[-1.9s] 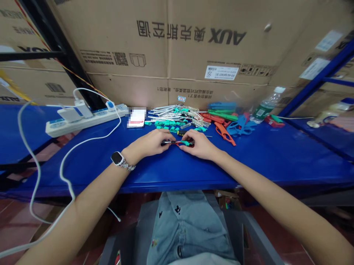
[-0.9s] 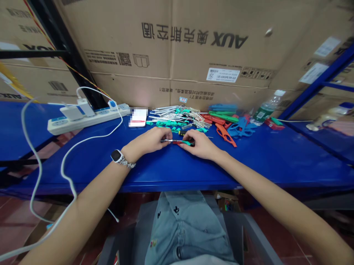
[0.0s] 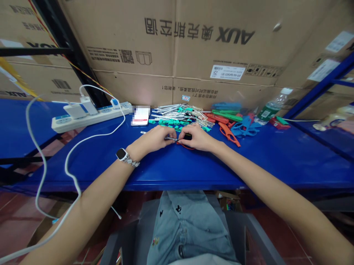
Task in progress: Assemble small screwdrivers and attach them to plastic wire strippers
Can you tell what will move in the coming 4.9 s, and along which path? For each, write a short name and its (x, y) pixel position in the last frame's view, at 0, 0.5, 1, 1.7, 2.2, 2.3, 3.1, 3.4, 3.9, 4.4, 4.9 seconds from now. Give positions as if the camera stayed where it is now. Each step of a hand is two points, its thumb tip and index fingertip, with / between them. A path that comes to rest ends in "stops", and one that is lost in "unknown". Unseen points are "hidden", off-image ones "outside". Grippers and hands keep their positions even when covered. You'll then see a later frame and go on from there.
red plastic tool body with green trigger: (186, 145) (188, 143) (189, 146) (191, 145) (191, 143) (192, 143) (191, 144) (191, 144) (190, 144) (188, 141) (194, 140)
thin silver metal shaft: (170, 139) (170, 140) (172, 142) (145, 139) (145, 139) (145, 138) hidden hidden hidden (173, 138) (166, 138)
left hand: (173, 141)/(175, 141) (175, 142)/(176, 143) (179, 147)/(179, 143) (180, 144)/(181, 144) (180, 142)/(180, 142) (179, 141)/(180, 142) (175, 139)/(176, 141) (177, 141)/(179, 142) (176, 141)/(177, 145) (177, 141)/(179, 139) (182, 136)/(183, 134)
right hand: (178, 142)/(181, 142) (179, 144)/(179, 143) (181, 144)/(183, 145) (185, 145)/(183, 148) (183, 144)/(180, 145) (182, 143)/(179, 145) (183, 144)/(177, 145) (183, 144)/(178, 143) (183, 144)/(176, 134) (183, 142)/(176, 133) (208, 134)/(199, 130)

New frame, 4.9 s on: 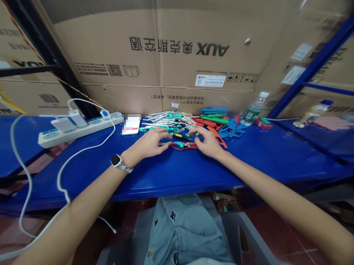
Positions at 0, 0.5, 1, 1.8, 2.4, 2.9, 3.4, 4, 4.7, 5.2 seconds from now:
red plastic tool body with green trigger: (184, 146) (191, 146) (186, 146) (183, 146) stops
thin silver metal shaft: (157, 146) (149, 147) (142, 147) (141, 151) (140, 150) (140, 149) (140, 149) (140, 149) (139, 149) hidden
left hand: (171, 142)/(173, 141) (188, 141)/(187, 139) (183, 150)/(181, 144) (182, 150)/(174, 147) (174, 149)/(177, 146) (177, 147)/(178, 149) stops
right hand: (196, 139)/(188, 136) (200, 141)/(196, 140) (184, 147)/(183, 146) (185, 148)/(184, 146) (181, 146)/(182, 146) (182, 146)/(180, 145) (183, 147)/(179, 147) (184, 145)/(178, 144) stops

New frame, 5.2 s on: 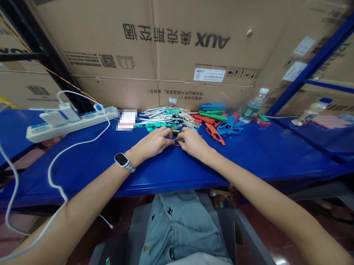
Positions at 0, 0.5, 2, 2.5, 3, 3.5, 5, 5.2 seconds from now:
red plastic tool body with green trigger: (178, 144) (178, 143) (179, 142) (183, 140) (186, 140) stops
red plastic half shell: (215, 133) (215, 133) (215, 133) (215, 133) (214, 131) (210, 128) (183, 122) (187, 127)
left hand: (173, 143)/(175, 145) (172, 143)/(175, 143) (169, 142)/(172, 143) (171, 139)/(178, 136) (207, 135)/(208, 135) (201, 135)/(206, 126) (182, 113)/(179, 118) (184, 118)/(180, 123)
right hand: (179, 140)/(176, 143) (179, 142)/(176, 141) (179, 141)/(179, 142) (189, 137)/(186, 137) (214, 139)/(216, 138) (206, 132)/(209, 135) (188, 126)/(189, 135) (192, 128)/(192, 137)

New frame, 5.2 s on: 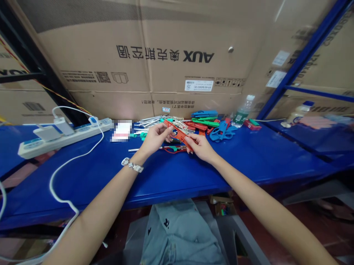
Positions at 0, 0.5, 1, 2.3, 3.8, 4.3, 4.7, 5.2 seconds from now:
red plastic half shell: (180, 135) (196, 138) (200, 139) hidden hidden hidden hidden hidden
red plastic half shell cover: (197, 127) (197, 127) (194, 124) (177, 142) (177, 148) stops
left hand: (176, 128)/(172, 132) (181, 138)/(181, 140) (184, 132)/(184, 134) (170, 151)/(171, 140) (164, 150)/(166, 148) (164, 150)/(164, 149) (163, 150)/(164, 149) (174, 154)/(170, 149)
right hand: (184, 137)/(186, 145) (203, 138)/(197, 134) (199, 126)/(198, 127) (180, 147)/(179, 141) (180, 152)/(177, 146) (180, 153)/(178, 146) (178, 152)/(175, 147) (179, 154)/(180, 149)

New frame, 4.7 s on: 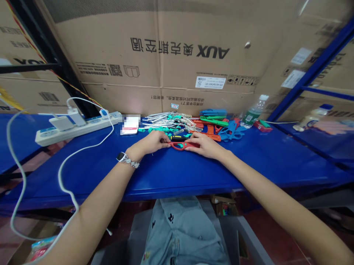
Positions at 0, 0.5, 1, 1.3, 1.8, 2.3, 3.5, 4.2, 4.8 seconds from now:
thin silver metal shaft: hidden (142, 144) (142, 138) (143, 134) (141, 134) (143, 132) (141, 133) hidden hidden
left hand: (170, 146)/(171, 145) (181, 151)/(177, 146) (179, 148)/(180, 146) (177, 143)/(177, 141) (176, 142)/(177, 139) (178, 142)/(177, 140) (171, 140)/(176, 138) (170, 143)/(174, 136) (175, 142)/(178, 136)
right hand: (186, 149)/(182, 144) (186, 151)/(187, 146) (185, 153)/(190, 146) (184, 149)/(188, 147) (184, 147)/(193, 150) (183, 147)/(188, 147) (188, 146)/(186, 143) (187, 144)/(183, 137) (189, 144)/(185, 138)

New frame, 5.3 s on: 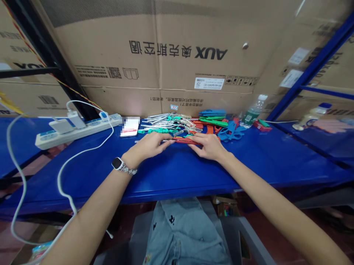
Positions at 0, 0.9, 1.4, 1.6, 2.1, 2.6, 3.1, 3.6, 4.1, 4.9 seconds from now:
left hand: (174, 141)/(171, 145) (174, 143)/(172, 148) (172, 142)/(171, 148) (173, 144)/(173, 149) (174, 146)/(175, 149) (177, 150)/(179, 145) (175, 144)/(177, 144) (169, 145)/(174, 143) (169, 145)/(169, 145) (174, 144)/(172, 142)
right hand: (189, 144)/(185, 138) (193, 145)/(190, 140) (190, 147)/(184, 140) (188, 147)/(186, 144) (186, 150)/(180, 142) (181, 150)/(183, 147) (185, 148)/(188, 147) (186, 148)/(190, 149) (186, 148)/(188, 148) (184, 145)/(186, 147)

